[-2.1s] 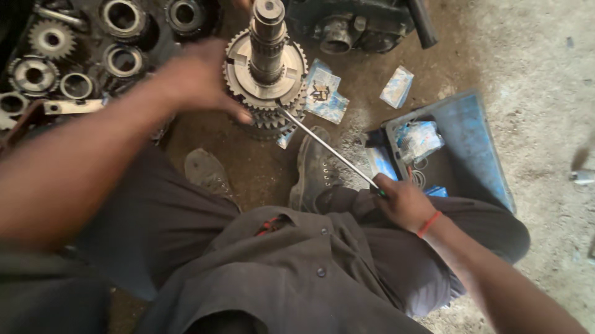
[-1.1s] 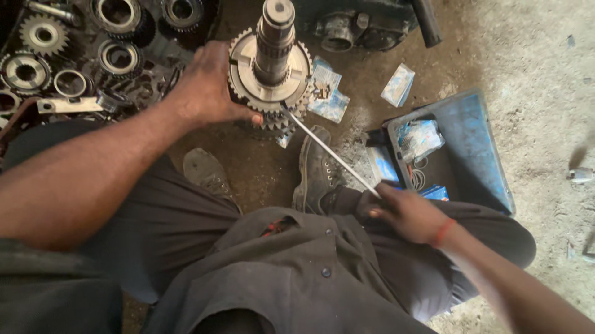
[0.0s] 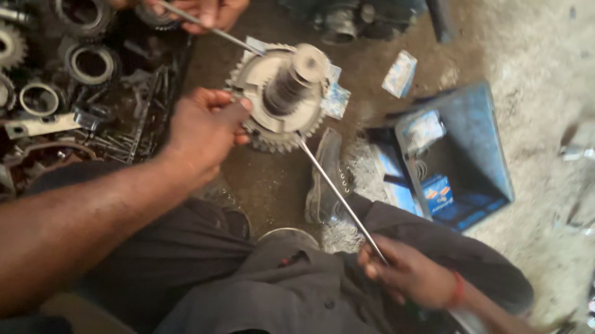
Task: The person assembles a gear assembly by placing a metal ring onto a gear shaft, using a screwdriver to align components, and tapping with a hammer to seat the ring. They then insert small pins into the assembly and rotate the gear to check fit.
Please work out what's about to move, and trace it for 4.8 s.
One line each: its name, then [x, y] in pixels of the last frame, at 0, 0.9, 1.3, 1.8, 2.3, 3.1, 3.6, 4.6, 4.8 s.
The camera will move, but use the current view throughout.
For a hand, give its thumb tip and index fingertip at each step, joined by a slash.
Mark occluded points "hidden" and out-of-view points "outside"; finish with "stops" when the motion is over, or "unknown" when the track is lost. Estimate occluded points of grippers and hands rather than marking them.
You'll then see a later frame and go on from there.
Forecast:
long green-handled screwdriver: [358, 223] [346, 179] [343, 176] [328, 158] [353, 168] [351, 163] [365, 165] [396, 145] [363, 102]
steel shaft with stacked gears: [281, 96] [269, 92] [270, 99] [275, 102] [281, 110] [283, 111] [281, 114] [278, 110] [278, 110]
left hand: [250, 101]/[238, 100] [226, 90]/[220, 97] [232, 95]/[225, 104] [234, 99]/[228, 104] [242, 106]/[236, 112] [243, 109]/[236, 116] [242, 113]/[234, 118] [216, 111]/[199, 77] [233, 134]/[211, 90]
right hand: [369, 273]/[366, 267] [367, 214]/[358, 218] [361, 209]/[353, 214] [346, 186]/[344, 194] [370, 198]/[378, 201] [366, 194]/[374, 193] [382, 201]/[385, 201] [375, 182]/[369, 168] [339, 137]/[340, 81]

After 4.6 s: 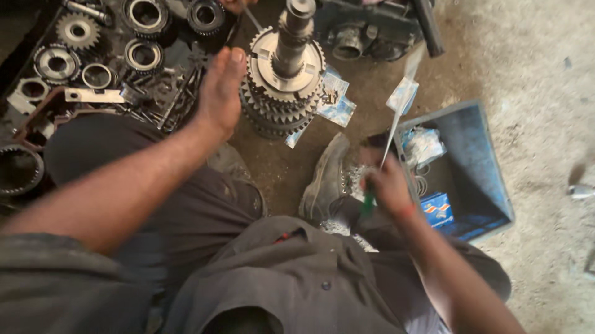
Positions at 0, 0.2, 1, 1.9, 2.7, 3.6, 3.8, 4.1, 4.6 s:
long green-handled screwdriver: [390, 139] [359, 88] [334, 106] [321, 113] [436, 152] hidden hidden hidden [485, 130]
dark long-handled hammer: [427, 23] [427, 23] [427, 23] [427, 23] [427, 23] [427, 23] outside outside outside
steel shaft with stacked gears: [285, 69] [285, 69] [285, 69] [285, 69] [285, 69] [306, 75] [305, 67] stops
left hand: [238, 59]/[233, 50] [246, 76]/[240, 64] [241, 21]/[265, 26] [240, 36]/[263, 31] [253, 20]/[226, 2] [278, 80]/[261, 76] [278, 72]/[263, 70] [274, 70]/[260, 68] [277, 67]/[257, 69]
right hand: [370, 173]/[365, 160] [336, 115]/[339, 69] [314, 148]/[321, 102] [311, 153]/[319, 108] [440, 142]/[447, 122] [427, 24]/[449, 12] [427, 24]/[436, 23] [410, 31]/[412, 27] [436, 37]/[438, 17]

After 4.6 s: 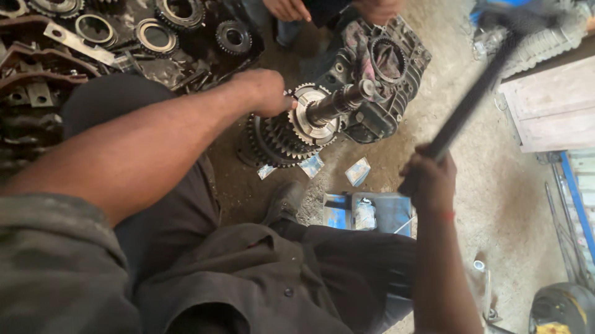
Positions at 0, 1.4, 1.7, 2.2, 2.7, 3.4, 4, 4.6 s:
dark long-handled hammer: [470, 100] [368, 142] [370, 140] [350, 166] [366, 157] [431, 104] [403, 127] [391, 113]
internally toothed metal sleeve ring: [388, 59] [388, 59] [388, 59] [388, 59] [388, 59] [388, 59] [388, 59] [413, 58]
steel shaft with stacked gears: [312, 115] [312, 106] [314, 107] [311, 110] [313, 112] [299, 134] [302, 130] [311, 130]
left hand: [296, 106]/[273, 94] [294, 101]/[269, 99] [296, 101]/[272, 96] [295, 105]/[273, 99] [291, 107]/[271, 101] [300, 114]/[296, 90] [294, 125]/[289, 88] [294, 103]/[274, 91]
right hand: [416, 154]/[421, 142] [361, 183]/[364, 164] [367, 181]/[367, 159] [346, 187]/[347, 186] [358, 185]/[355, 170] [400, 118]/[417, 110] [363, 142]/[397, 131] [392, 83]/[395, 81]

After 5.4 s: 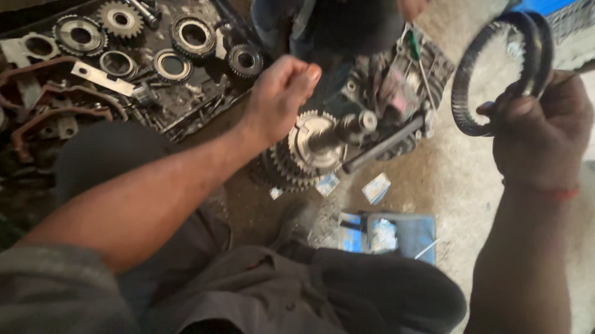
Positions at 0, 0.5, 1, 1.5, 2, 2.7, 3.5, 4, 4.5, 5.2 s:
internally toothed metal sleeve ring: [500, 74] [319, 159] [309, 143] [308, 133] [306, 134] [302, 143] [307, 143] [305, 147] [308, 146] [313, 138]
left hand: [316, 71]/[311, 83] [291, 135]/[282, 118] [285, 132]/[279, 119] [295, 111]/[296, 103] [290, 114]/[291, 106] [270, 163]/[276, 111] [271, 178]/[283, 98] [269, 179]/[283, 101] [268, 179]/[284, 103] [271, 183]/[286, 101]
right hand: [508, 102]/[517, 96] [318, 193]/[320, 183] [345, 151]/[349, 142] [342, 157]/[348, 144] [341, 154]/[343, 143] [337, 177]/[349, 145] [314, 180]/[334, 131] [312, 185]/[331, 135] [314, 186]/[332, 135] [318, 185]/[332, 139]

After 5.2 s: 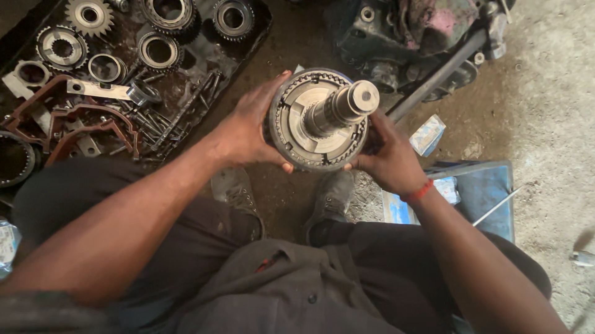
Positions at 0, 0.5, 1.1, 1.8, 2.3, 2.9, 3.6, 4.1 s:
internally toothed metal sleeve ring: [319, 120] [321, 119] [320, 115] [325, 120] [353, 129] [351, 135] [365, 143] [356, 151]
left hand: [288, 173]/[286, 71] [293, 172]/[288, 71] [292, 167]/[287, 71] [295, 171]/[293, 72] [307, 186]/[300, 70] [309, 179]/[297, 74] [316, 230]/[356, 179] [325, 229]/[354, 154]
right hand: [343, 167]/[355, 104] [345, 166]/[363, 100] [342, 157]/[361, 90] [349, 164]/[357, 118] [378, 182]/[434, 104] [377, 186]/[435, 116] [350, 155]/[402, 101] [356, 157]/[397, 96]

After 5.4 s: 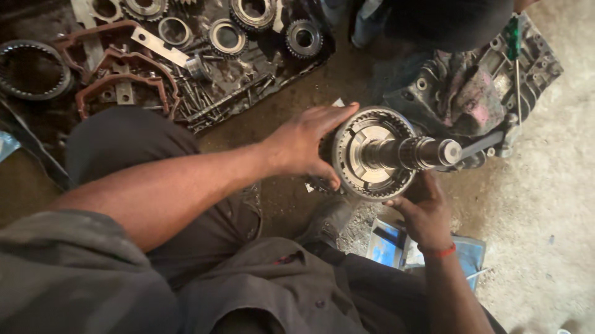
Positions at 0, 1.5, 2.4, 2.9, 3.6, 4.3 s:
internally toothed metal sleeve ring: [376, 153] [387, 151] [385, 147] [386, 147] [384, 151] [373, 149]
left hand: [333, 191]/[355, 101] [345, 138]/[347, 120] [339, 138]/[341, 119] [340, 138]/[342, 119] [339, 167]/[351, 105] [326, 177]/[350, 103]
right hand: [386, 201]/[407, 162] [425, 160]/[430, 143] [424, 163]/[433, 141] [422, 165]/[430, 145] [403, 182]/[417, 144] [383, 197]/[416, 137]

